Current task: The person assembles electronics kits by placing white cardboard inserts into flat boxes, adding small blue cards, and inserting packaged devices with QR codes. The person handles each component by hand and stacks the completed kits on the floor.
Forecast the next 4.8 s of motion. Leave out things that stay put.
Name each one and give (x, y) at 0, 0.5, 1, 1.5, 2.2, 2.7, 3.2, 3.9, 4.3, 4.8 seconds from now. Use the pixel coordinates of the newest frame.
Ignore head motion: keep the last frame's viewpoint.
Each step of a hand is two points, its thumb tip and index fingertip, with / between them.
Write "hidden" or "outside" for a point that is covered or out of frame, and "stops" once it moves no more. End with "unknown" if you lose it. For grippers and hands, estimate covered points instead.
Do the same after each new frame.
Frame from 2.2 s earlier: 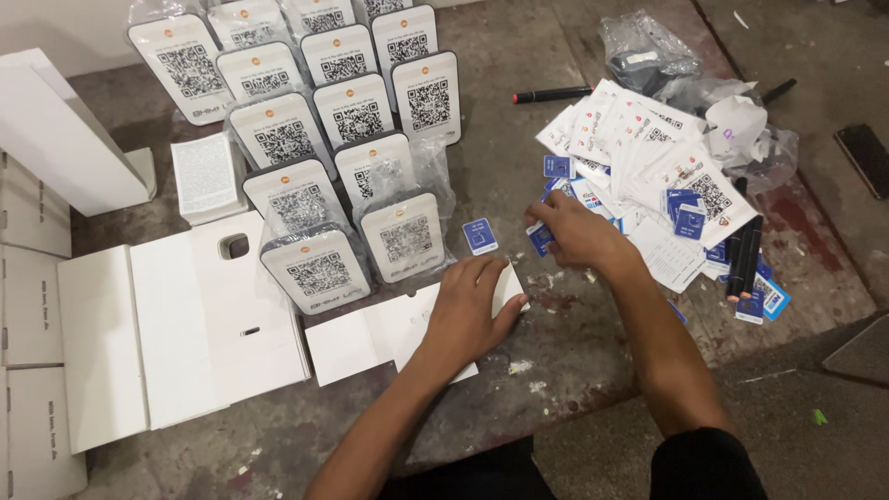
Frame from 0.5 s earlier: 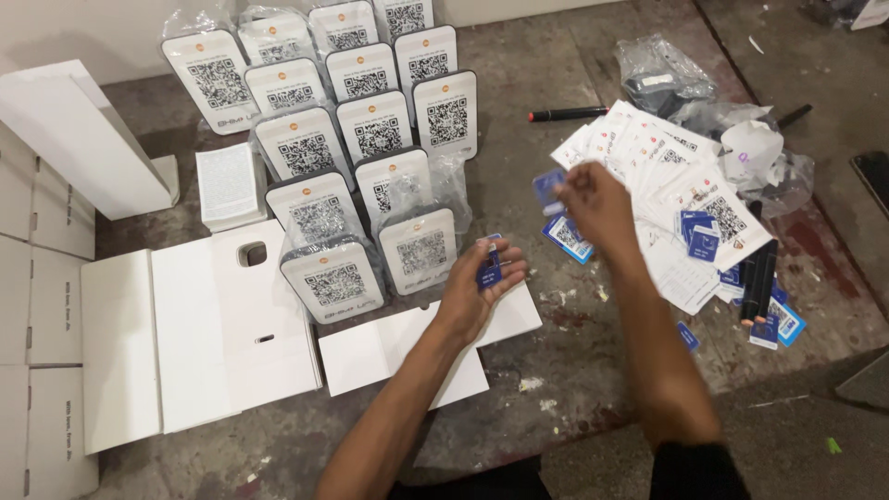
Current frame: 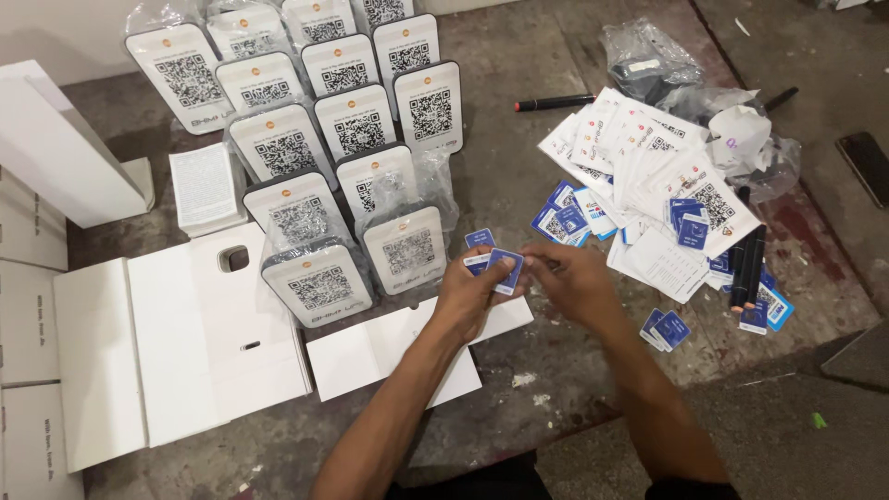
first bunch of small blue cards: (497, 268) (493, 274) (491, 272) (491, 273) (507, 246) (525, 240) (495, 248) (493, 241) (495, 242) (478, 234)
left hand: (504, 257)/(507, 253) (506, 264)/(512, 250) (486, 241)/(511, 247) (475, 233)/(511, 251) (473, 244)/(494, 242) (456, 263)/(470, 261) (504, 271)/(487, 219) (501, 266)/(470, 228) (494, 271)/(472, 230) (472, 282)/(444, 255)
right hand: (536, 260)/(532, 250) (588, 243)/(570, 214) (541, 243)/(543, 225) (505, 272)/(503, 241) (534, 253)/(535, 244) (542, 236)/(540, 226) (510, 235)/(504, 226) (497, 242)/(493, 219) (486, 258)/(492, 224) (474, 248)/(489, 227)

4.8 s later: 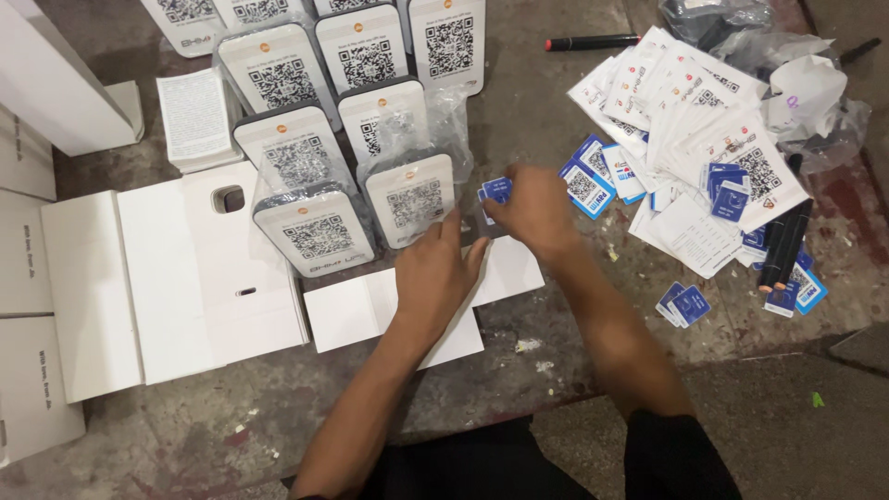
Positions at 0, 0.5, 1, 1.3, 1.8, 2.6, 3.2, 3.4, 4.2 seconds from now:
second bunch of small blue cards: (728, 192) (728, 192) (728, 192) (728, 192) (728, 192) (728, 195) (694, 184) (616, 210) (498, 229)
left hand: (485, 243)/(456, 211) (470, 240)/(451, 221) (467, 237)/(449, 219) (469, 236)/(449, 220) (481, 237)/(461, 220) (496, 241)/(475, 230) (518, 252)/(500, 228) (550, 253)/(538, 206) (474, 222)/(487, 219)
right hand: (488, 204)/(507, 182) (486, 208)/(503, 189) (484, 211)/(504, 194) (482, 209)/(503, 180) (627, 168)/(627, 156) (726, 211)/(764, 184) (688, 190)/(719, 180) (625, 222)/(644, 200) (516, 226)/(517, 199)

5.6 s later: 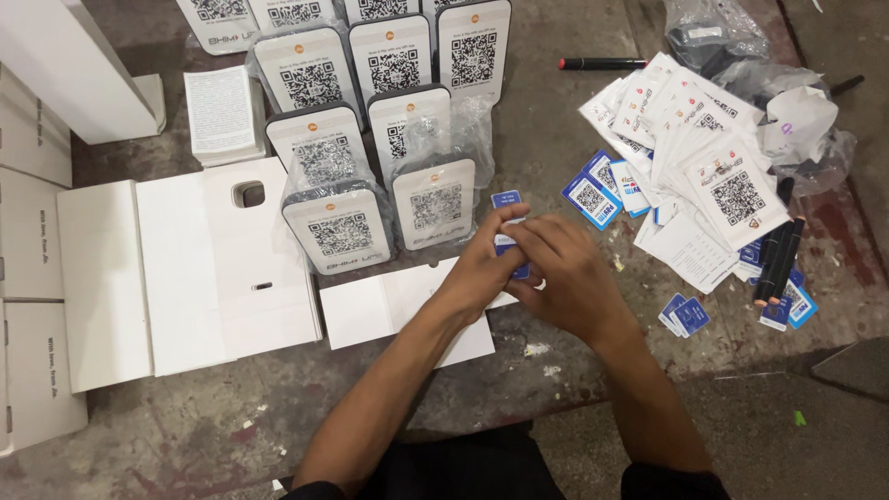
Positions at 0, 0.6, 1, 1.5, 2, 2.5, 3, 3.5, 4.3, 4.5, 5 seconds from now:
second bunch of small blue cards: (511, 250) (521, 258) (552, 208) (510, 208) stops
third bunch of small blue cards: (751, 254) (751, 254) (751, 254) (751, 254) (751, 254) (751, 254) (751, 254) (751, 254) (781, 251) (775, 256) (791, 254)
light blue QR card: (800, 306) (800, 306) (800, 306) (800, 306) (800, 306) (800, 306) (800, 306) (792, 306) (778, 308) (775, 308) (780, 328)
pair of black markers with orange ends: (778, 264) (778, 264) (778, 264) (778, 264) (778, 264) (778, 264) (778, 264) (800, 241) (870, 226) (839, 247) (839, 247)
black marker: hidden hidden hidden hidden hidden hidden (794, 181) (786, 201) (802, 207) stops
left hand: (532, 250)/(529, 211) (532, 268)/(543, 211) (505, 240)/(504, 201) (456, 229)/(469, 212) (455, 229)/(468, 215) (458, 228)/(471, 214) (500, 229)/(508, 218) (517, 235)/(523, 224) (513, 234)/(518, 223) (522, 237)/(528, 227) (528, 239)/(533, 230)
right hand: (507, 284)/(507, 225) (520, 291)/(524, 236) (549, 237)/(559, 184) (522, 231)/(513, 187) (521, 231)/(506, 190) (521, 230)/(506, 184) (609, 217)/(615, 190) (765, 261)/(800, 253) (765, 253)/(807, 248) (752, 257)/(791, 255) (782, 252)/(795, 250)

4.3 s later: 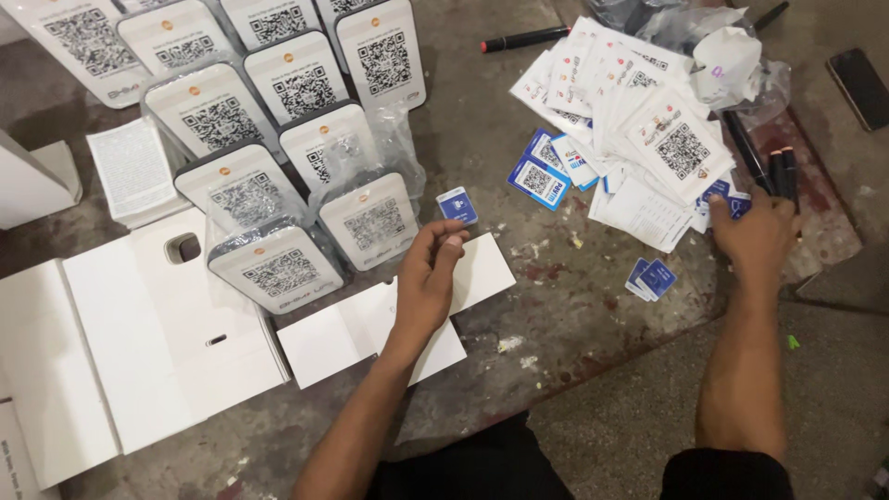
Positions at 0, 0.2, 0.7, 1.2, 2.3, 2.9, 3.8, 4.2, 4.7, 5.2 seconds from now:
third bunch of small blue cards: (726, 201) (722, 206) (736, 203) (630, 188) (465, 212) (467, 231) (474, 170) (473, 166) (485, 182) (482, 230)
light blue QR card: (729, 261) (726, 262) (730, 286) stops
pair of black markers with orange ends: (785, 183) (758, 217) stops
left hand: (455, 242)/(459, 229) (464, 244)/(469, 232) (470, 246)/(475, 234) (578, 227)/(565, 202) (456, 176)/(492, 185) (466, 187)/(492, 176) (471, 205)/(449, 181) (463, 229)/(453, 207) (466, 190)/(461, 166) (464, 231)/(467, 214)
right hand: (713, 204)/(752, 191) (702, 210)/(739, 201) (729, 201)/(741, 196) (635, 177)/(645, 169) (466, 239)/(471, 181) (476, 252)/(466, 191) (489, 172)/(485, 159) (488, 166)/(477, 148) (500, 174)/(488, 157) (499, 226)/(499, 206)

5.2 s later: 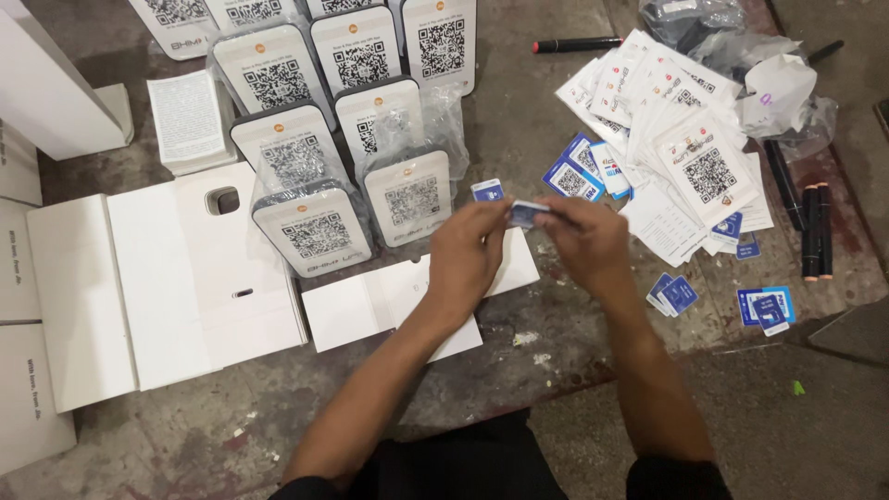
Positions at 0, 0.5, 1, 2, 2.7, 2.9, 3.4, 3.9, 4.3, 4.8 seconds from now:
third bunch of small blue cards: (525, 214) (513, 245) (505, 250) (500, 225) (487, 196) stops
left hand: (506, 214)/(511, 198) (493, 253)/(493, 234) (488, 254)/(492, 235) (485, 220)/(485, 209) (472, 222)/(468, 201) (471, 223)/(466, 202) (474, 224)/(466, 202) (476, 225)/(466, 206) (501, 224)/(491, 208) (536, 233)/(529, 216)
right hand: (539, 215)/(541, 195) (519, 250)/(521, 222) (517, 253)/(515, 237) (507, 248)/(502, 198) (501, 213)/(485, 173) (501, 212)/(484, 172) (501, 217)/(483, 174) (499, 222)/(483, 174) (588, 192)/(591, 167) (662, 301)/(680, 265)

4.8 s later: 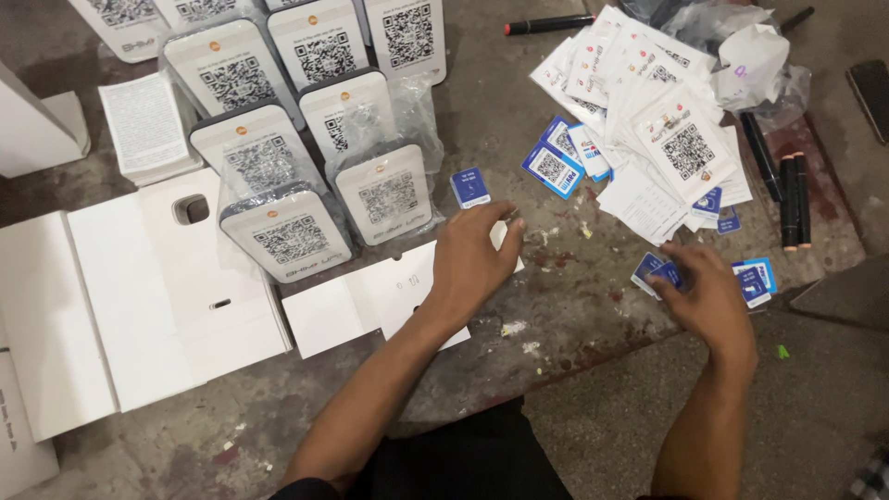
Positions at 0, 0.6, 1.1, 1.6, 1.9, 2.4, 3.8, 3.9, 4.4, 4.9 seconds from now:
fourth bunch of small blue cards: (657, 275) (629, 290) (557, 273) (523, 242) (516, 240) (516, 248) (485, 229) (486, 225) (474, 197) (472, 196)
small blue card: (751, 286) (751, 286) (751, 286) (766, 291) (753, 262) hidden hidden hidden hidden hidden
left hand: (519, 226)/(512, 209) (592, 302)/(578, 247) (556, 267)/(571, 274) (533, 239)/(557, 221) (525, 214)/(551, 213) (497, 177)/(541, 212) (467, 164)/(503, 178) (469, 164)/(496, 170) (468, 211)/(456, 179) (464, 209)/(454, 169)
right hand: (650, 286)/(666, 249) (617, 296)/(631, 280) (612, 286)/(634, 247) (753, 294)/(784, 293) (751, 268)/(762, 266) (519, 240)/(518, 200) (501, 218)/(501, 187) (506, 203)/(505, 184) (500, 169)/(492, 163) (486, 173)/(480, 164)

